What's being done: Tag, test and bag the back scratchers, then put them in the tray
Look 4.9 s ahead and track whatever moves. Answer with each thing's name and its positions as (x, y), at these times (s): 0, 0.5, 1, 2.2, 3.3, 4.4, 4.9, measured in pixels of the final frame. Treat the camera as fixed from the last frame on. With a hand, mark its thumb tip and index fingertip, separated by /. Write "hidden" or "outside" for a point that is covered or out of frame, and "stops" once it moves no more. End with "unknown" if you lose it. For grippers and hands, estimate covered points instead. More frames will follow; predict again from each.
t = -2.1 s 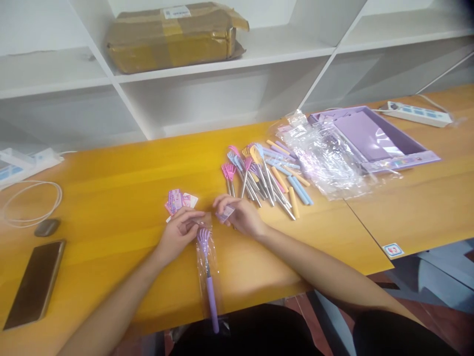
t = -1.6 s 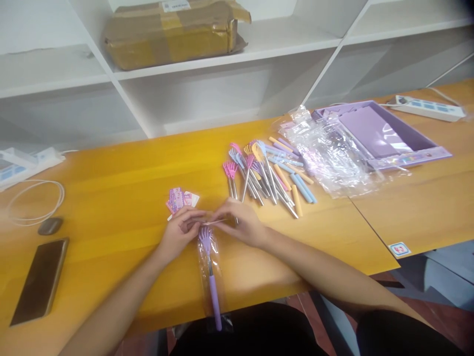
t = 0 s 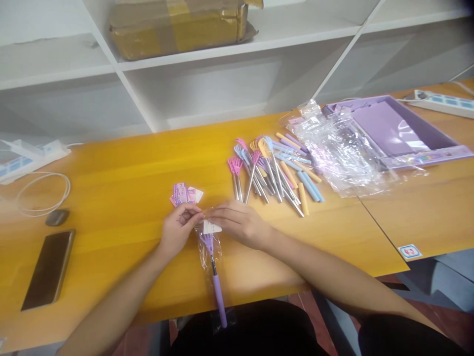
purple back scratcher in clear bag: (216, 276) (218, 277) (218, 280) (218, 276) (223, 278) stops
small pink and purple label card: (212, 226) (222, 222) (228, 198) (212, 207) (213, 210) (215, 212) (215, 222)
left hand: (203, 214)/(199, 214) (211, 225)/(204, 207) (212, 227)/(214, 218) (195, 217)/(206, 203) (194, 214)/(215, 206) (186, 213)/(212, 207) (189, 215)/(213, 204)
right hand: (218, 226)/(203, 222) (221, 218)/(212, 220) (221, 200)/(221, 202) (224, 209)/(209, 195) (224, 207)/(212, 203) (225, 211)/(217, 207) (224, 218)/(212, 213)

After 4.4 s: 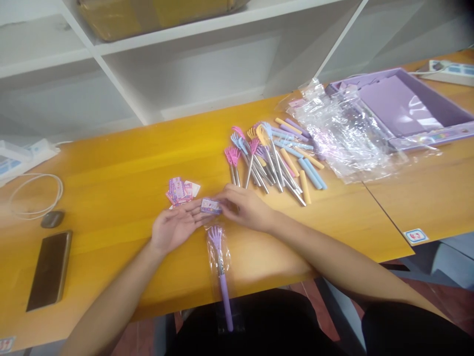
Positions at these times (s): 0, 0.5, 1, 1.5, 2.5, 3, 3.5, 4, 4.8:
purple back scratcher in clear bag: (221, 275) (224, 276) (225, 275) (225, 273) (215, 274) (215, 275) (221, 271) (225, 268) (229, 241)
small pink and purple label card: (211, 207) (212, 217) (212, 216) (214, 214) (210, 213) (210, 215) (209, 213) (209, 211) (197, 202)
left hand: (180, 210)/(208, 202) (184, 211)/(209, 198) (206, 225)/(207, 197) (212, 226)/(212, 199) (209, 218)/(210, 220) (208, 219)/(205, 225) (205, 218)/(201, 226) (204, 215)/(207, 221) (191, 206)/(192, 208)
right hand: (222, 205)/(213, 202) (221, 213)/(209, 208) (216, 204)/(210, 194) (217, 205)/(213, 202) (215, 220)/(210, 210) (211, 219)/(207, 208) (215, 218)/(211, 208) (217, 215)/(209, 203) (241, 253)/(247, 246)

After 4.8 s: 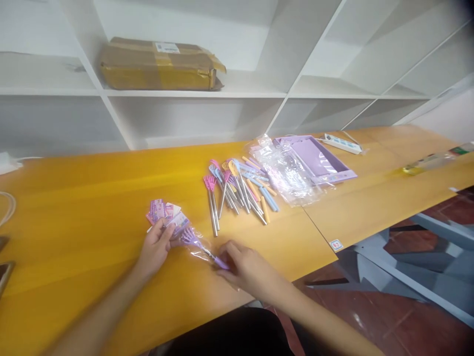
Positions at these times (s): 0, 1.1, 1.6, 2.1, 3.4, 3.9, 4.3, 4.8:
purple back scratcher in clear bag: (210, 254) (319, 159) stops
small pink and purple label card: (179, 223) (308, 145) stops
light blue handle grip: (267, 199) (267, 199) (260, 184) (254, 170) (188, 239) (189, 232) (185, 226) (180, 225)
blue claw with telescopic metal shaft: hidden hidden hidden hidden (194, 213) (240, 200) (229, 205) (227, 207)
left hand: (176, 224)/(175, 228) (181, 230)/(187, 239) (181, 231)/(189, 243) (181, 231)/(189, 244) (191, 241)/(193, 244) (187, 237)/(193, 236) (182, 230)/(189, 225) (177, 228)/(183, 223)
right hand: (219, 270)/(224, 263) (277, 167)/(273, 168) (242, 185)/(251, 191) (255, 180)/(259, 187) (189, 227)/(191, 237) (239, 196)/(226, 208) (230, 197)/(226, 205) (223, 206)/(217, 210)

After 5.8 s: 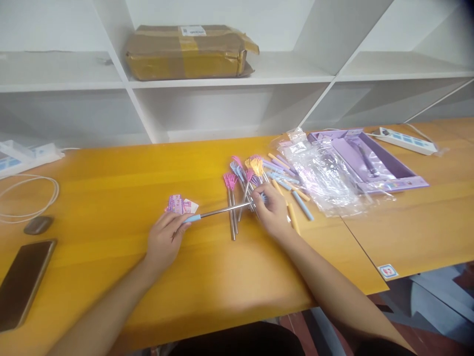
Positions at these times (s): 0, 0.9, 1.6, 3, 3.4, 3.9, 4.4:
light blue handle grip: (187, 220) (191, 226) (193, 231) (186, 221) (170, 188) (147, 211) (79, 179)
blue claw with telescopic metal shaft: (230, 209) (227, 216) (226, 221) (211, 217) (216, 177) (222, 194) (219, 155)
left hand: (187, 223)/(194, 217) (192, 228)/(200, 220) (195, 231)/(202, 224) (192, 220)/(195, 218) (188, 185)/(182, 188) (201, 196)/(195, 208) (126, 176)/(130, 179)
right hand: (255, 193)/(253, 200) (244, 206)/(242, 213) (240, 213)/(237, 219) (229, 219)/(222, 210) (244, 175)/(226, 173) (229, 192)/(231, 200) (311, 140)/(286, 148)

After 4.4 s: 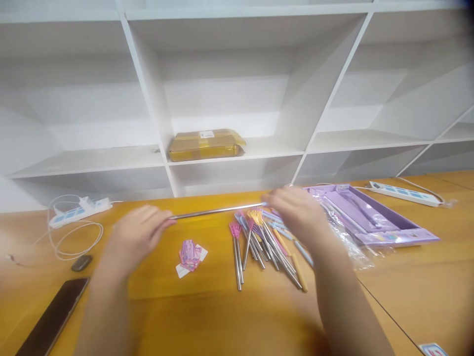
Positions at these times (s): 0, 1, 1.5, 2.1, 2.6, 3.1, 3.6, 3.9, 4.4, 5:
light blue handle grip: (148, 222) (80, 207) (87, 210) (136, 214) (201, 232) (192, 231) (163, 212) (109, 206) (109, 206) (113, 205)
blue claw with telescopic metal shaft: (221, 210) (235, 189) (237, 191) (244, 197) (243, 230) (237, 228) (229, 207) (245, 191) (250, 191) (257, 192)
left hand: (170, 220)/(169, 222) (106, 200)/(89, 204) (112, 200)/(93, 208) (160, 215)/(143, 215) (209, 231)/(206, 232) (215, 234)/(215, 222) (181, 210)/(177, 208) (129, 201)/(125, 201) (132, 202)/(123, 205) (129, 206)/(133, 204)
right hand: (274, 201)/(263, 205) (350, 173)/(354, 179) (351, 166)/(349, 176) (321, 172)/(316, 187) (257, 220)/(238, 231) (245, 217)/(222, 224) (265, 192)/(251, 198) (342, 166)/(345, 175) (356, 174)/(363, 175) (368, 174)/(371, 179)

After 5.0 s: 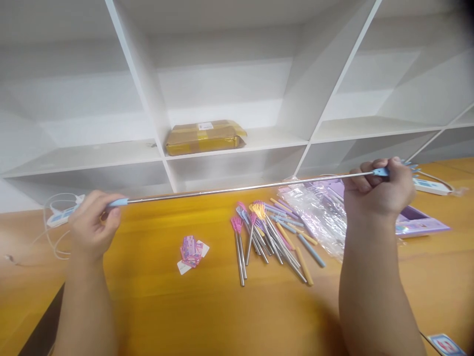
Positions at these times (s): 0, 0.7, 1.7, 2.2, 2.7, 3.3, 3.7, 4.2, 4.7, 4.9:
light blue handle grip: (105, 204) (124, 207) (205, 218) (188, 218) (185, 219) (96, 204) (97, 202) (105, 201) (110, 202) (109, 204)
blue claw with telescopic metal shaft: (261, 186) (269, 189) (247, 210) (235, 218) (227, 219) (237, 183) (229, 183) (231, 184) (236, 188) (236, 190)
left hand: (123, 204)/(127, 201) (144, 207)/(145, 204) (194, 217)/(198, 221) (192, 224)/(198, 234) (177, 209)/(172, 235) (81, 193)/(76, 215) (84, 194)/(80, 215) (92, 194)/(90, 213) (95, 197)/(96, 216) (92, 198)/(94, 219)
right hand: (382, 163)/(387, 169) (380, 165)/(385, 169) (261, 195)/(249, 210) (244, 207)/(235, 219) (236, 211)/(227, 224) (339, 157)/(338, 167) (321, 156)/(320, 166) (326, 158)/(322, 170) (339, 164)/(331, 175) (343, 165)/(332, 175)

